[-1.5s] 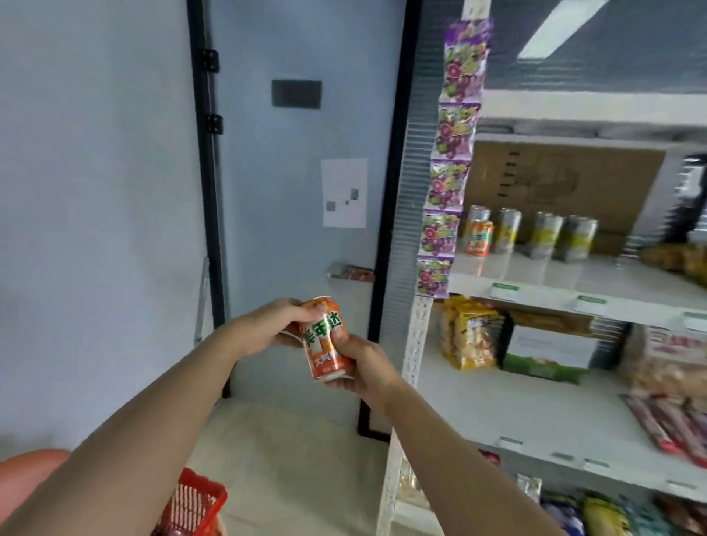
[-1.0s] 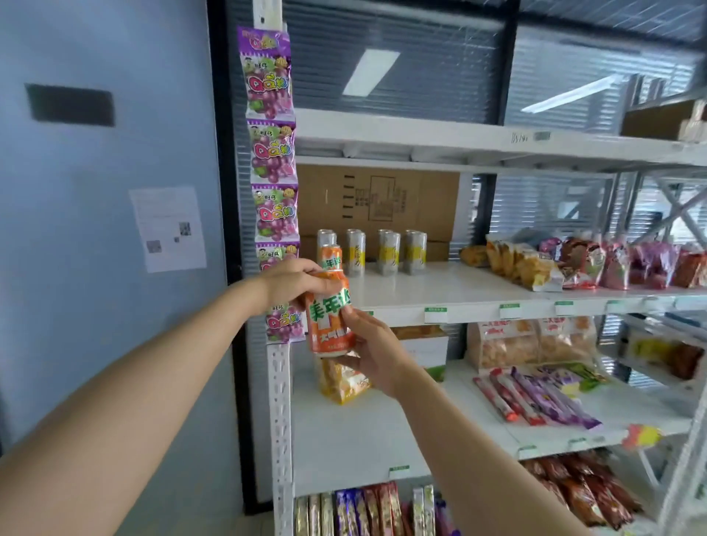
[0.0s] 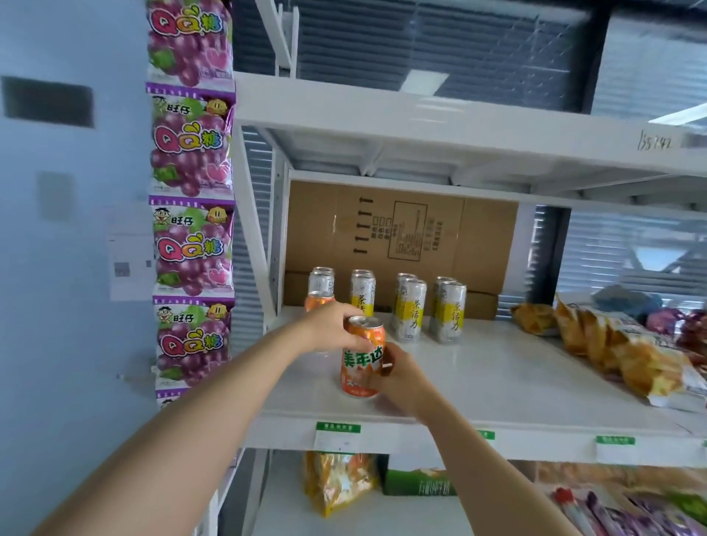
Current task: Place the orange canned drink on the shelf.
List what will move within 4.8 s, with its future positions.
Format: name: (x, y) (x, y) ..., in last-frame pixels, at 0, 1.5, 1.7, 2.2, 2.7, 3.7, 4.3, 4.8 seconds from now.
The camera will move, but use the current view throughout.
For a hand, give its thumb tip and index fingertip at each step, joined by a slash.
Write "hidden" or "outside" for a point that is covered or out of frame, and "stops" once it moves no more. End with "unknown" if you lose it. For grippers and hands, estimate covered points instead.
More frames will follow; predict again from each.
orange Mirinda can: (362, 356) (351, 324) stops
left hand: (374, 350)/(368, 324) (351, 302)/(352, 298) (350, 303)/(351, 299) (332, 287)/(331, 284) (309, 345)/(311, 349) unknown
right hand: (351, 379)/(363, 351) (347, 342)/(352, 329) (348, 343)/(352, 327) (379, 319)/(374, 321) (339, 360)/(327, 365) unknown

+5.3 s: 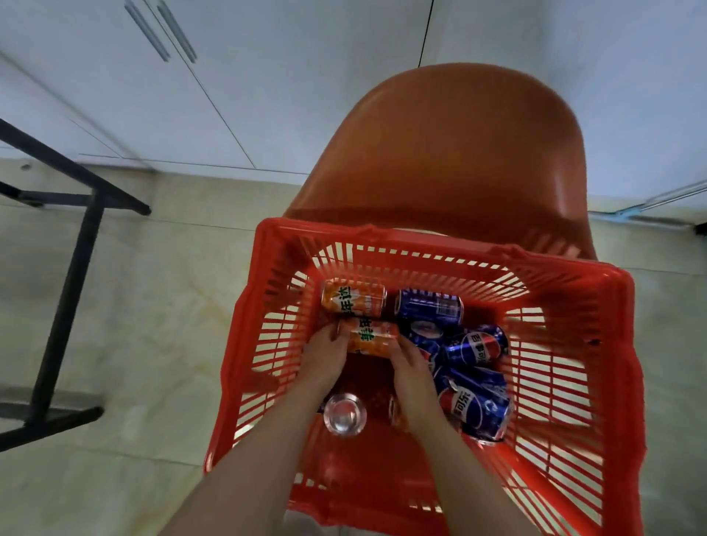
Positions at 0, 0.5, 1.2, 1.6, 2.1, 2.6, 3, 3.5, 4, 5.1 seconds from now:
orange Mirinda can: (368, 337) (362, 336) (431, 286) outside hidden hidden hidden hidden hidden hidden
left hand: (350, 320)/(350, 325) (344, 309)/(340, 320) (434, 267)/(399, 266) unknown
right hand: (392, 339)/(389, 334) (376, 320)/(381, 322) (496, 295)/(466, 321) unknown

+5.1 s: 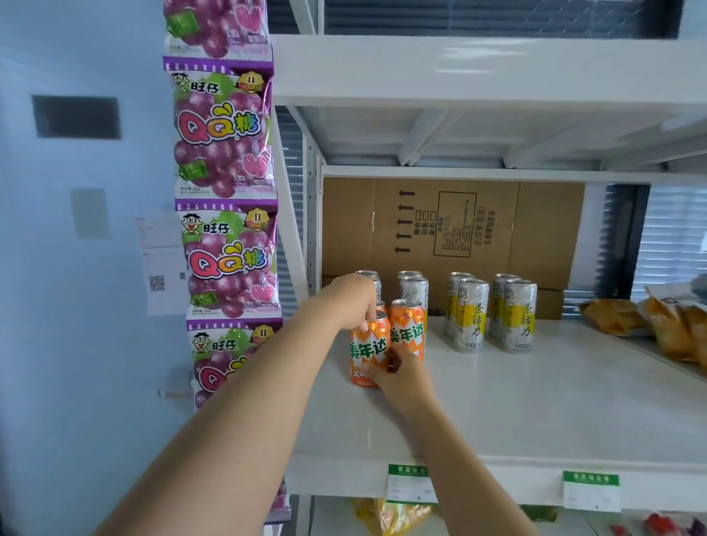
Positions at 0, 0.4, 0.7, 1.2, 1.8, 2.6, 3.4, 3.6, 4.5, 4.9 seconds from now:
left hand: (365, 325)/(371, 313) (367, 326)/(373, 312) (364, 326)/(374, 311) (355, 323)/(352, 309) (305, 525)/(319, 527) unknown
right hand: (361, 363)/(376, 353) (363, 366)/(373, 350) (382, 350)/(390, 340) (419, 344)/(409, 344) (411, 524)/(389, 517) unknown

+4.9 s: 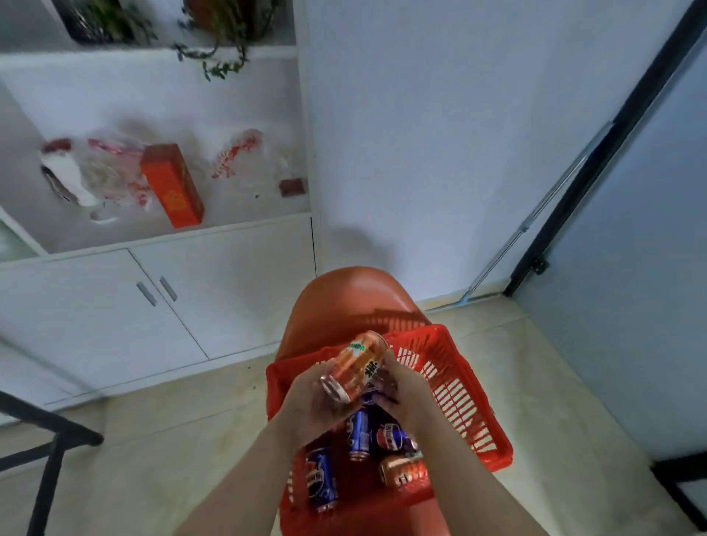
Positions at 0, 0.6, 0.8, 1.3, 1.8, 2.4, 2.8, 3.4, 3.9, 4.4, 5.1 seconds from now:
orange Mirinda can: (355, 367) (643, 351) outside hidden hidden hidden hidden hidden hidden hidden hidden
left hand: (342, 368)/(353, 374) (598, 333)/(605, 340) outside unknown
right hand: (382, 354)/(373, 368) outside/(635, 327) outside unknown

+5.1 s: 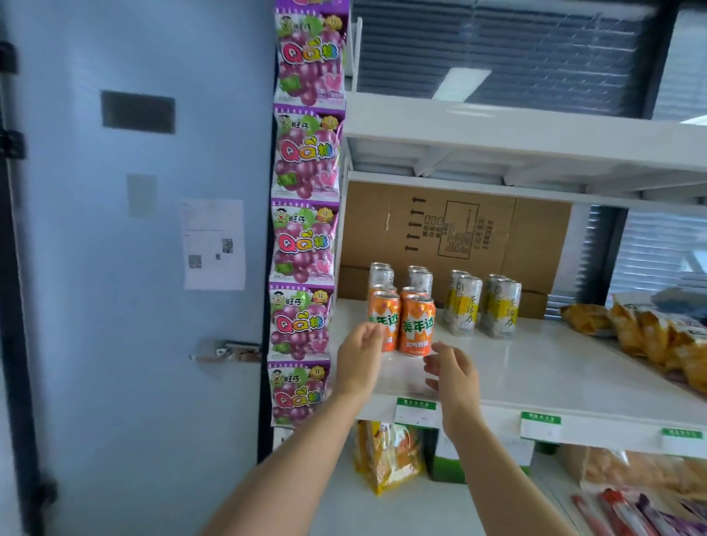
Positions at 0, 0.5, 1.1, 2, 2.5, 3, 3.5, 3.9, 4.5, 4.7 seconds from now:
left hand: (381, 322)/(388, 331) (320, 426)/(340, 441) unknown
right hand: (440, 346)/(429, 347) (422, 430)/(403, 432) outside unknown

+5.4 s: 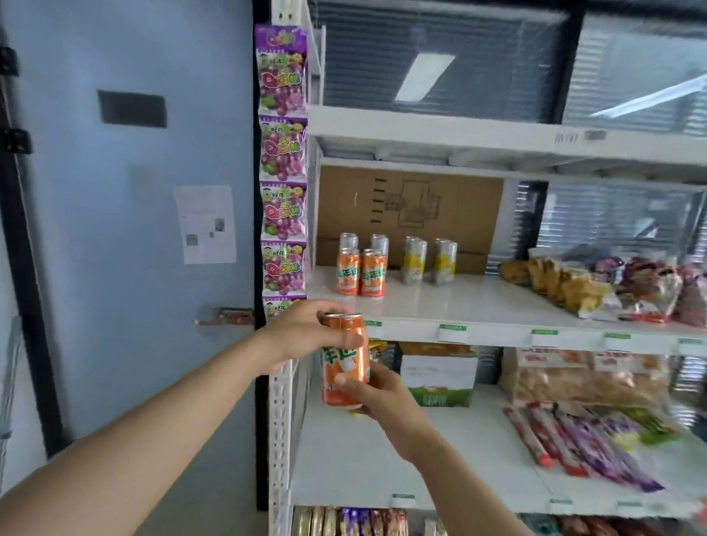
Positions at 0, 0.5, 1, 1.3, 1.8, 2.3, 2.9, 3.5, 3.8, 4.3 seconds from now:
orange Mirinda can: (345, 359) (356, 286) (367, 285) (364, 282) (351, 279) (351, 278) (349, 275) (351, 278) (351, 278) hidden
left hand: (363, 343)/(356, 313) (380, 273)/(368, 255) (385, 272)/(377, 260) (369, 269)/(367, 266) (356, 264)/(353, 259) (354, 265)/(353, 259) (337, 268)/(333, 254) (323, 312)/(329, 305) (245, 407)/(255, 395) outside
right hand: (329, 380)/(338, 367) (346, 294)/(353, 286) (356, 292)/(366, 282) (356, 292)/(369, 282) (344, 286)/(356, 283) (343, 288)/(354, 283) (350, 287)/(356, 282) (367, 308)/(360, 313) (318, 387)/(311, 400) outside

